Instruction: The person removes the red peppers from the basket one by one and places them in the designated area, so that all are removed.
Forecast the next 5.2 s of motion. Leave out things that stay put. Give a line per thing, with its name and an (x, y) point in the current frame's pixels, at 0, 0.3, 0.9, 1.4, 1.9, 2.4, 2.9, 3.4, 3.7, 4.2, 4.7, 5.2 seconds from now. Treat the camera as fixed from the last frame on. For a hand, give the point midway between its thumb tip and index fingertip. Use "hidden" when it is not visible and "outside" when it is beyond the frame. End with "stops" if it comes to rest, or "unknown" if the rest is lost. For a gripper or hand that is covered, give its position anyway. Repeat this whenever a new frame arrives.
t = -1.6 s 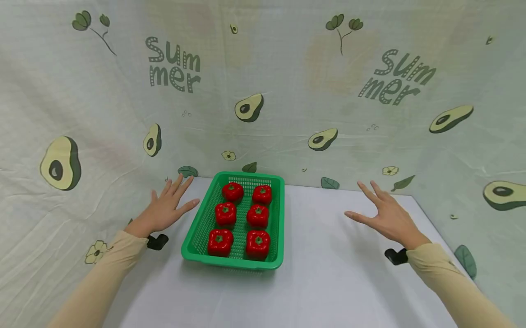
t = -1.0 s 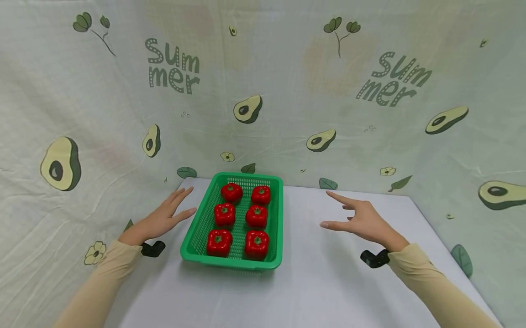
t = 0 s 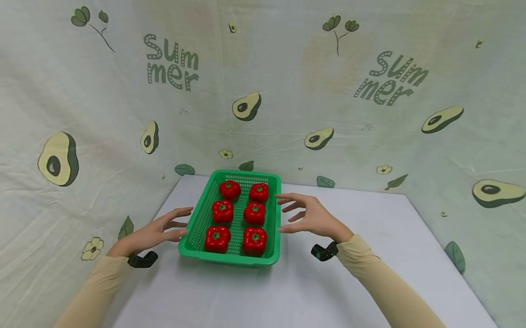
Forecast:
red bell pepper: (255, 241) (255, 241) (255, 241) (255, 241) (255, 241) (255, 241) (251, 240) (251, 239) (251, 232) (262, 207) (278, 193) (289, 188)
right hand: (280, 215) (269, 219) (255, 224) (250, 232) (248, 239) (248, 242) (247, 242) (246, 240) (246, 231) (258, 204) (277, 189) (289, 183)

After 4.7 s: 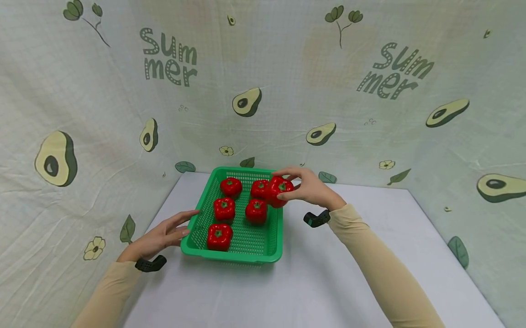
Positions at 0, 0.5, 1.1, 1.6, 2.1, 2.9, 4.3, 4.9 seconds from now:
red bell pepper: (280, 191) (292, 185) (301, 189) (300, 196) (301, 200) stops
right hand: (279, 186) (291, 180) (300, 184) (300, 190) (300, 194) (300, 195) (303, 191) (301, 182)

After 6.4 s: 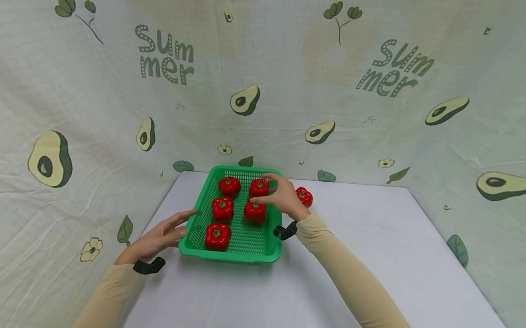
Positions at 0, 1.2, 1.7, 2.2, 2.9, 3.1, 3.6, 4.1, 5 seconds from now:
red bell pepper: (255, 211) (255, 211) (255, 211) (254, 211) (254, 210) (253, 211) (252, 210) (251, 206) (255, 195)
right hand: (258, 188) (244, 203) (245, 207) (247, 208) (247, 208) (246, 208) (245, 206) (243, 202) (246, 191)

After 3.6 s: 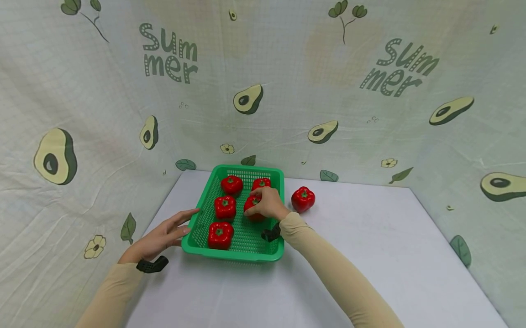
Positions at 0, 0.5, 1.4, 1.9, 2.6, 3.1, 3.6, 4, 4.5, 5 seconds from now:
red bell pepper: (255, 209) (254, 205) (258, 194) (264, 188) (284, 181) (297, 179) (309, 179) (318, 181) (325, 185) (329, 190)
right hand: (248, 205) (246, 201) (249, 190) (258, 182) (278, 174) (292, 173) (305, 172) (314, 172) (323, 177) (327, 182)

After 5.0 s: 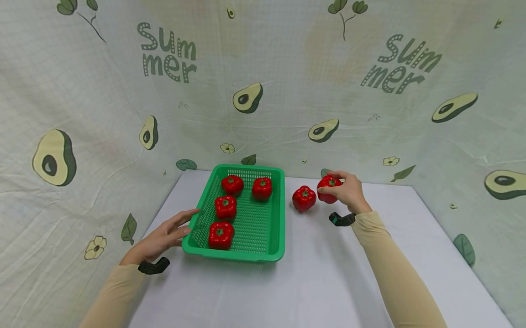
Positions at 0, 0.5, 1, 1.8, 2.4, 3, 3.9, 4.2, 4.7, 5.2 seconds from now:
red bell pepper: (330, 190) (330, 195) (329, 200) stops
right hand: (328, 181) (330, 188) (329, 194) (327, 197) (326, 197) (325, 195) (311, 175) (299, 171) (281, 170) (269, 171)

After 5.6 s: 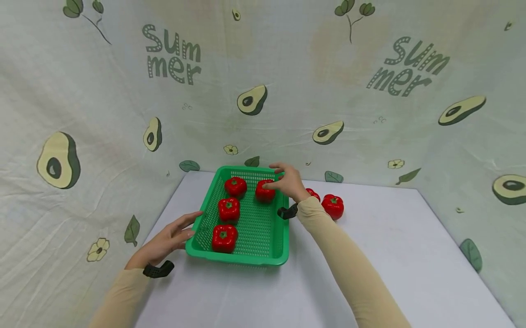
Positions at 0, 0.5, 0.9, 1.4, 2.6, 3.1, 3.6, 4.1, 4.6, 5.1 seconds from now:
red bell pepper: (265, 191) (265, 191) (265, 191) (265, 192) (265, 188) (269, 179) (272, 175) (275, 172) (283, 171) (297, 169)
right hand: (267, 176) (261, 179) (256, 185) (257, 187) (260, 184) (264, 176) (267, 171) (271, 168) (281, 166) (296, 163)

